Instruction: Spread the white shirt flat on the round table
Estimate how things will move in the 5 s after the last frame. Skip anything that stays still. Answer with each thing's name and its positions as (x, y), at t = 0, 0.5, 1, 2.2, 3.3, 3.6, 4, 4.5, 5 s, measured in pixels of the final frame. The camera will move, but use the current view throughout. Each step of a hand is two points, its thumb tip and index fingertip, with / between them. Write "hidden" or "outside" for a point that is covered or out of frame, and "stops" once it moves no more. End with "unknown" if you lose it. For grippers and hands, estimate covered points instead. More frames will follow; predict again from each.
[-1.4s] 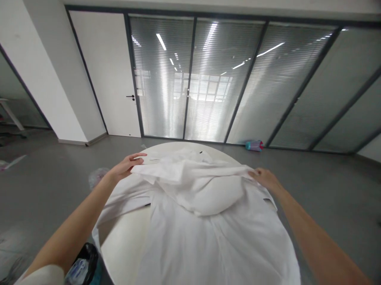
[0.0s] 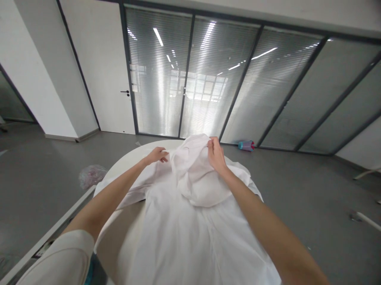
white long-sleeved shirt: (199, 174) (212, 107) (204, 172) (192, 196) (193, 195) (194, 194) (197, 195) (203, 199) (205, 201)
left hand: (167, 142)/(168, 144) (168, 37)/(168, 41) (174, 114)/(161, 118) (182, 152)/(180, 153) (137, 197)/(127, 201) (122, 176)/(115, 180) (145, 163)/(143, 162) (215, 169)/(217, 167) (213, 157)/(210, 157)
right hand: (209, 140)/(207, 141) (339, 19)/(289, 41) unknown

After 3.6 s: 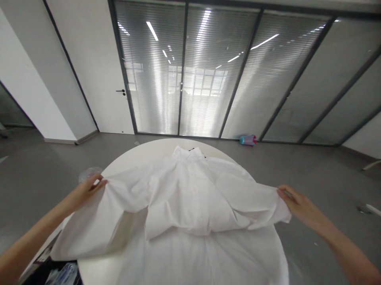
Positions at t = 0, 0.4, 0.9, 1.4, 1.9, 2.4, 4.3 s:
white long-sleeved shirt: (188, 199) (191, 200) (200, 203) (202, 205) (201, 203) (195, 200) (173, 207)
left hand: (108, 183)/(102, 187) (134, 167)/(133, 165) (213, 169)/(215, 166) (211, 156)/(208, 156) (213, 165)/(212, 154) (160, 169)/(161, 164) unknown
right hand: (276, 191)/(275, 196) (271, 184)/(276, 191) (289, 219)/(290, 221) (311, 158)/(317, 160) (297, 163)/(306, 166) (218, 164)/(215, 159) (154, 176)/(157, 166)

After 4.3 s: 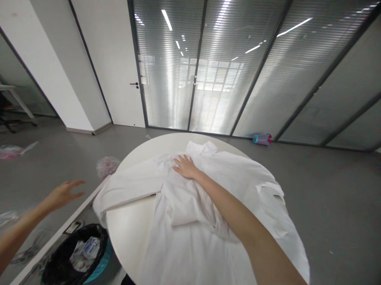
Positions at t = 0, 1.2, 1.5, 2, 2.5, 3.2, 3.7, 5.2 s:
white long-sleeved shirt: (189, 198) (225, 198) (224, 221) (225, 247) outside (217, 241) (204, 212) (207, 202)
right hand: (173, 168)/(174, 159) (326, 174)/(318, 182) (307, 217)/(312, 214) (324, 284)/(310, 265) outside (252, 198)/(246, 197) (215, 159)/(215, 156) (220, 148)/(221, 149)

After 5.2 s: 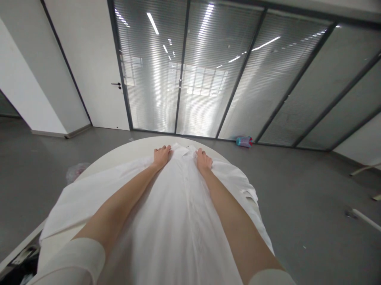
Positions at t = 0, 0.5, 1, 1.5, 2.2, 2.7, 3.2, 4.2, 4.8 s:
white long-sleeved shirt: (182, 214) (184, 215) (174, 213) (169, 207) (168, 204) (168, 205) (168, 208) (168, 217) (169, 214)
left hand: (171, 152)/(170, 151) (166, 175)/(163, 165) (154, 169)/(151, 159) (150, 166)/(147, 156) (167, 168)/(167, 163) (166, 168)/(166, 162) (166, 168)/(166, 162) (85, 247)/(86, 223) unknown
right hand: (197, 153)/(199, 153) (189, 174)/(192, 166) (178, 172)/(183, 164) (225, 168)/(230, 164) (203, 151)/(203, 152) (208, 147)/(209, 145) (239, 171)/(240, 168) (221, 216)/(223, 201) (245, 261)/(257, 276)

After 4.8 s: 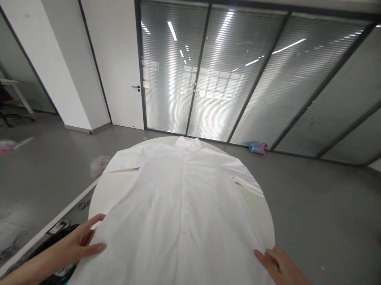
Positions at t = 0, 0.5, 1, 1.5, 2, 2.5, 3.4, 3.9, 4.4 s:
white long-sleeved shirt: (183, 206) (183, 207) (184, 199) (182, 197) (184, 192) (182, 195) stops
right hand: (255, 251)/(266, 266) (255, 217)/(256, 218) (211, 163)/(214, 158) (220, 159)/(223, 155) (207, 153)/(212, 150) (210, 164)/(214, 159) (232, 169)/(236, 166) (232, 169)/(236, 166) unknown

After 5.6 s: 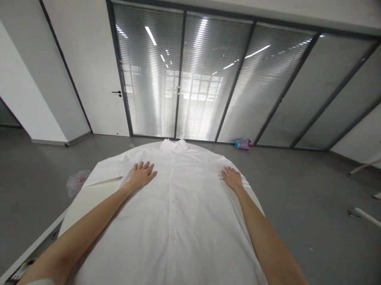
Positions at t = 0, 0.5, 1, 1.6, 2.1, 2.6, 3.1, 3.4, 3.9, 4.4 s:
left hand: (156, 173)/(154, 165) (155, 172)/(154, 165) (155, 172)/(154, 165) (155, 173)/(155, 166) (173, 179)/(172, 169) (178, 188)/(180, 177) unknown
right hand: (223, 171)/(225, 168) (223, 171)/(225, 168) (223, 171)/(225, 168) (245, 176)/(245, 173) (200, 162)/(202, 158) (236, 169)/(237, 171) (241, 180)/(239, 179) (245, 177)/(243, 178) (249, 174)/(249, 175) (244, 174)/(243, 173)

